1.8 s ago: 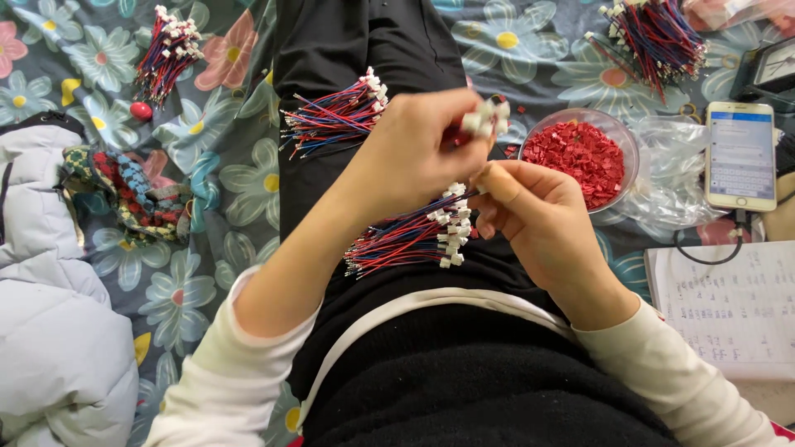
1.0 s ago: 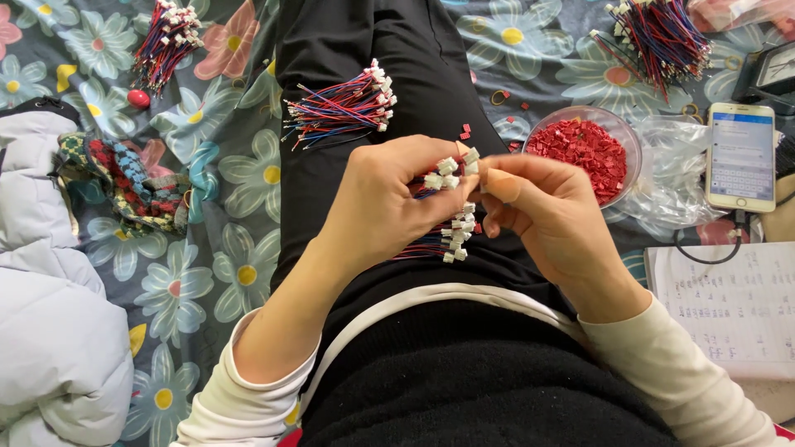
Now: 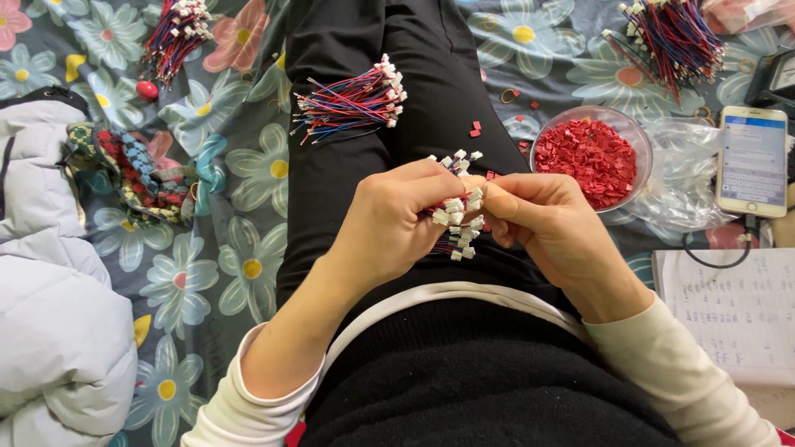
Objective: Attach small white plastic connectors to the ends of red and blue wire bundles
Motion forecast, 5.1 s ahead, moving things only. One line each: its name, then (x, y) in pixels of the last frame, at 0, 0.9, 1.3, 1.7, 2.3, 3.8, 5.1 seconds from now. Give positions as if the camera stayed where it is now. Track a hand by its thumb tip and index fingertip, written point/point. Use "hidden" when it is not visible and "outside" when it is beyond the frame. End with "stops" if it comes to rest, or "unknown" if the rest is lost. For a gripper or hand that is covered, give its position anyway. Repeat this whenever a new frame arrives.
small bunch of red and blue wires with white connectors: (451, 210) (486, 118) (467, 108) (482, 131) (462, 172) (448, 177) (476, 110)
left hand: (466, 205)/(476, 201) (470, 125)/(469, 120) (458, 122)/(452, 116) (487, 149)/(493, 141) (485, 186)/(488, 166) (471, 207)/(487, 176) (469, 132)/(471, 137)
right hand: (487, 197)/(474, 194) (479, 203)/(469, 201) (502, 172)/(488, 175) (506, 164)/(499, 164) (508, 169)/(499, 166) (485, 198)/(475, 195) (494, 191)/(486, 187)

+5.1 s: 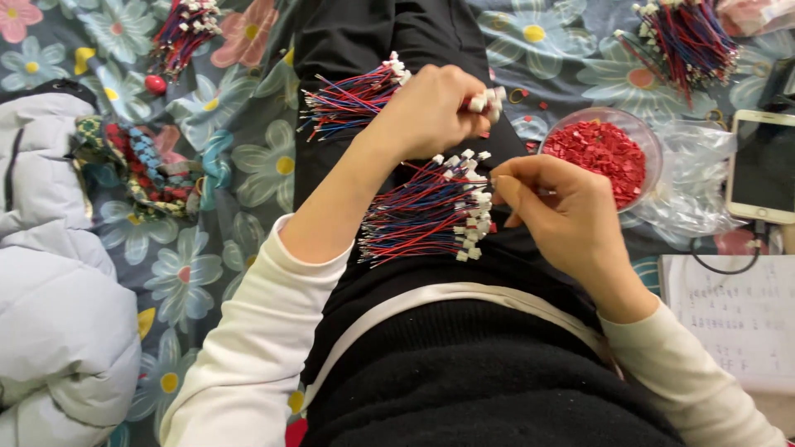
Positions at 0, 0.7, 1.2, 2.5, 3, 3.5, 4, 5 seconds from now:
small bunch of red and blue wires with white connectors: (484, 103) (498, 149) (469, 163) (465, 178) (428, 165) (419, 165) (415, 153) (413, 158)
left hand: (477, 125)/(479, 131) (496, 157)/(508, 146) (489, 175)/(498, 160) (471, 186)/(491, 170) (455, 171)/(463, 164) (448, 171)/(455, 163) (438, 159)/(451, 159) (439, 162)/(455, 155)
right hand: (502, 185)/(493, 181) (510, 163)/(505, 158) (508, 170)/(499, 166) (570, 146)/(560, 162) (775, 181)/(789, 138) (792, 198)/outside (765, 202)/outside (771, 221)/outside

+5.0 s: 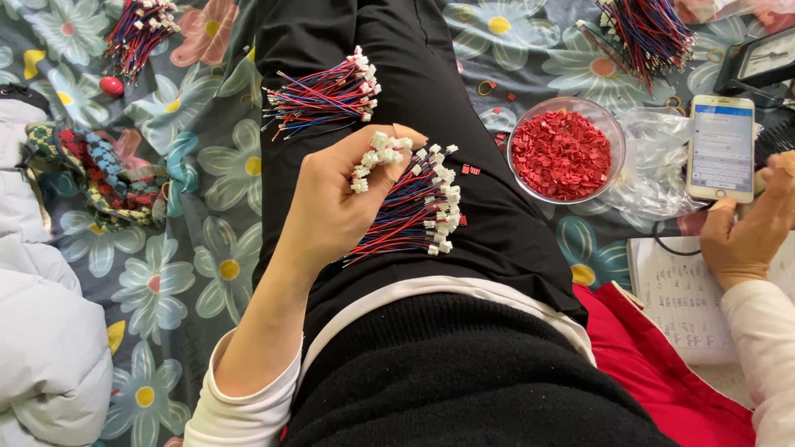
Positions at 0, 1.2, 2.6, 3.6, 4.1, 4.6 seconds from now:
small bunch of red and blue wires with white connectors: (378, 156) (434, 168) (435, 137) (447, 140) (495, 146) (432, 105)
pinch of small red plastic clips: hidden hidden (581, 150) (468, 168) stops
left hand: (404, 161)/(420, 153) (436, 169)/(439, 164) (452, 141)/(435, 149) (447, 149)/(450, 143) (473, 145)/(474, 141) (454, 130)/(448, 131)
right hand: (729, 205)/(761, 172) (727, 198)/(776, 155) (577, 146)/(579, 144) (530, 134)/(516, 120) (522, 151)/(515, 138) (455, 202)/(455, 194)

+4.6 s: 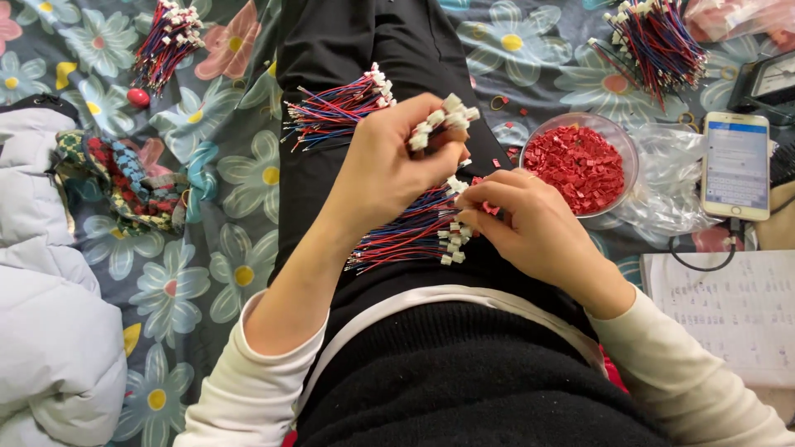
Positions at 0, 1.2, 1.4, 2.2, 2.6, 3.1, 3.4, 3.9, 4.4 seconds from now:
small bunch of red and blue wires with white connectors: (439, 124) (428, 192) (434, 199) (422, 202) (428, 207) (433, 215) (436, 215) (436, 222) (433, 211)
left hand: (459, 147)/(453, 149) (456, 201)/(457, 201) (460, 207)/(459, 198) (458, 210)/(461, 199) (455, 211)/(458, 196) (458, 212)/(470, 195) (452, 223)/(461, 205) (455, 216)/(467, 202) (447, 215)/(450, 209)
right hand: (460, 215)/(461, 207) (471, 211)/(467, 210) (479, 202)/(472, 201) (483, 206)/(473, 203) (482, 212)/(468, 204) (484, 204)/(472, 204) (476, 210)/(478, 201) (480, 208)/(465, 215) (479, 205)/(463, 211)

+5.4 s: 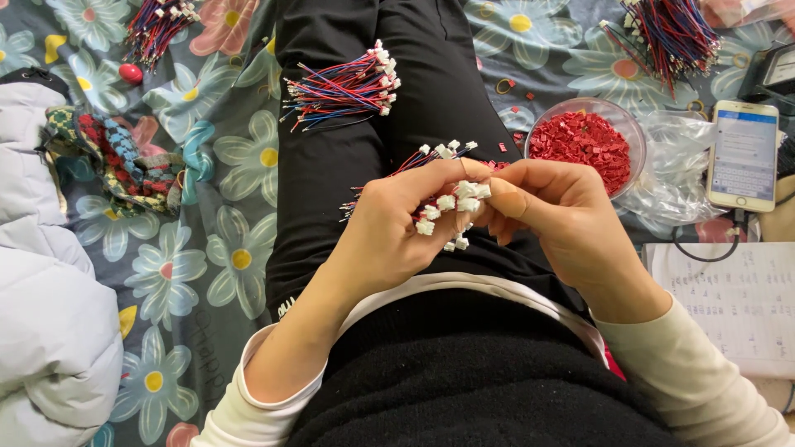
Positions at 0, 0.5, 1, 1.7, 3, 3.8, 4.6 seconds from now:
small bunch of red and blue wires with white connectors: (448, 202) (405, 164) (340, 137) (270, 140) (317, 141) stops
left hand: (472, 210)/(491, 176) (441, 166)/(462, 179) (382, 132)/(414, 148) (295, 127)/(312, 132) (331, 135)/(344, 137) stops
right hand: (493, 189)/(481, 201) (449, 233)/(428, 203) (448, 234)/(432, 198) (783, 207)/outside (758, 207)/outside (756, 208)/outside (728, 202)/(779, 145)

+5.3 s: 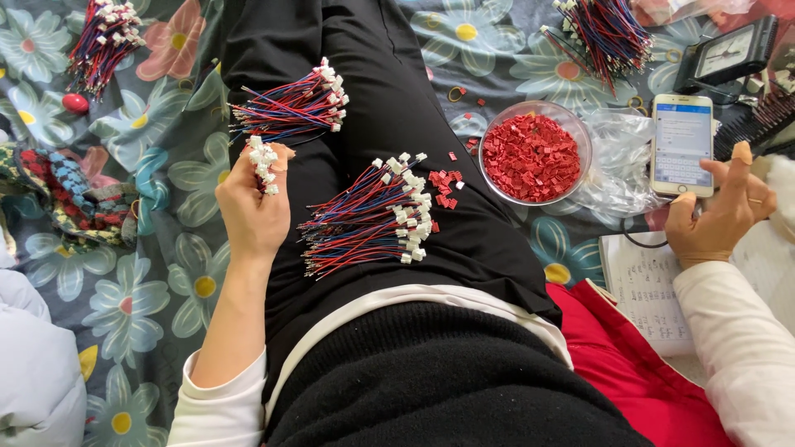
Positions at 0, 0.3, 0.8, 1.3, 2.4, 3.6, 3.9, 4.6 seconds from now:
right hand: (690, 204)/(742, 146) (694, 197)/(758, 142) (695, 193)/(765, 138) (649, 196)/(738, 139) (687, 190)/(733, 142) (702, 191)/(737, 145) stops

